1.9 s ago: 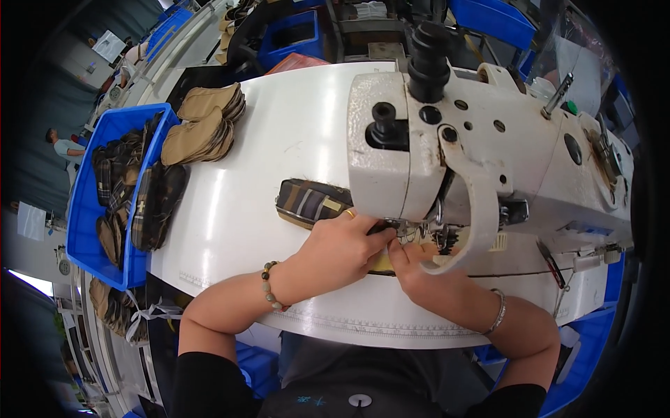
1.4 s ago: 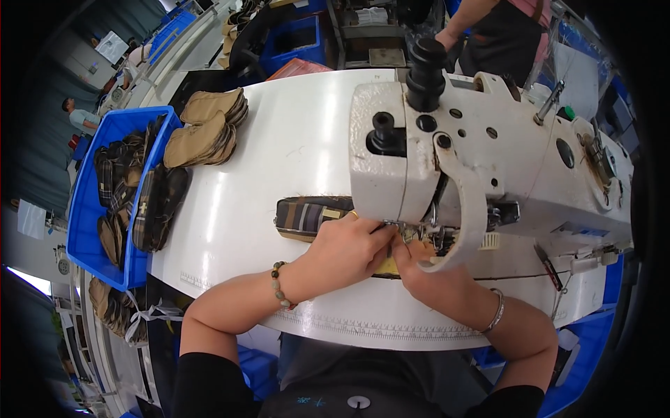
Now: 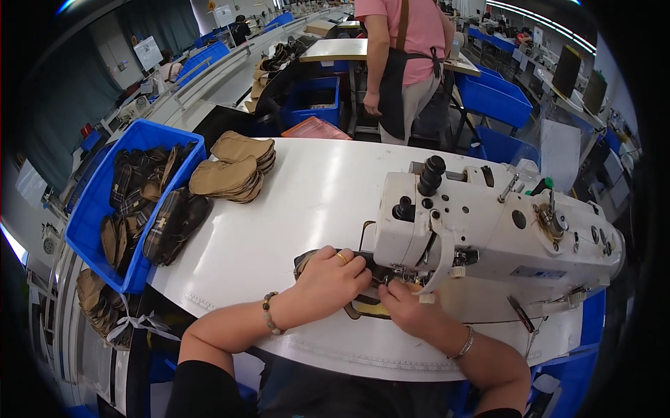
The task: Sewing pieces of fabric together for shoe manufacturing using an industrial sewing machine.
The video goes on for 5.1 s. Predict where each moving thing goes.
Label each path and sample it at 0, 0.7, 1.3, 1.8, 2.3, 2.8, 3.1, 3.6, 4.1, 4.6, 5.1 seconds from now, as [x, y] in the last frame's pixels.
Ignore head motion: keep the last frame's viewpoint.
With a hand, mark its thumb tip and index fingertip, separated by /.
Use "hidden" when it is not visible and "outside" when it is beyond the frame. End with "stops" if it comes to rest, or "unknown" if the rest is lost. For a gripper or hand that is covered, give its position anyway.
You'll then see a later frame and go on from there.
dark plaid shoe upper with tan lining: [340, 274] [345, 289] [335, 272] [332, 273] [331, 278] [352, 297] [344, 304] [346, 305] [343, 312] [349, 316] [355, 317]
left hand: [357, 286]/[361, 275] [360, 278]/[375, 272] [362, 292]/[378, 282] [362, 294]/[384, 284] [360, 295]/[378, 284] [363, 295]/[375, 281] [366, 294]/[374, 282] [372, 288]/[376, 281] [372, 291]/[376, 282] [374, 287]/[378, 280] [363, 292]/[366, 280]
right hand: [391, 301]/[385, 291] [381, 320]/[377, 313] [391, 315]/[385, 305] [383, 306]/[382, 302] [385, 307]/[384, 303] [385, 307]/[379, 295] [383, 304]/[379, 294] [385, 302]/[387, 301] [386, 302]/[386, 302] [390, 310]/[383, 300] [388, 304]/[387, 301]

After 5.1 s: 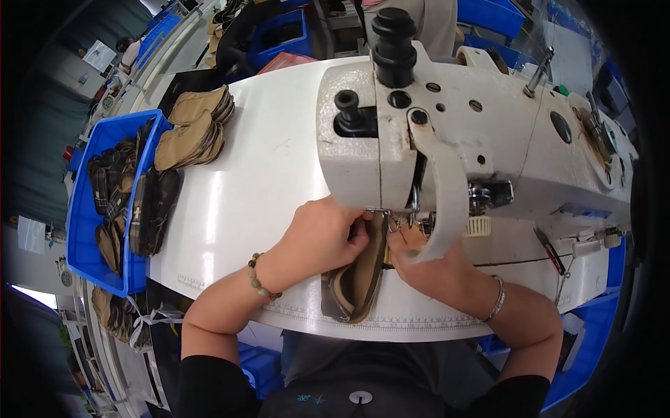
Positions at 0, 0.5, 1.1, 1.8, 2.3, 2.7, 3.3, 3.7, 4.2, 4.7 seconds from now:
dark plaid shoe upper with tan lining: [356, 268] [355, 265] [357, 262] [352, 266] [357, 269] [363, 266] [351, 227] [367, 206] hidden hidden
left hand: [359, 237]/[362, 220] [347, 237]/[356, 231] [368, 261]/[358, 255] [366, 241]/[376, 224] [363, 263]/[374, 245] [364, 249]/[380, 237] [354, 212]/[367, 200] [367, 200]/[374, 191] [379, 218]/[383, 217] [382, 215]/[388, 217]
right hand: [394, 246]/[392, 243] [395, 266]/[394, 261] [396, 263]/[393, 252] [396, 275]/[390, 266] [391, 292]/[395, 282] [387, 286]/[393, 272] [366, 247]/[375, 245] [366, 237]/[375, 233] [371, 238]/[383, 232] [386, 232]/[399, 227]

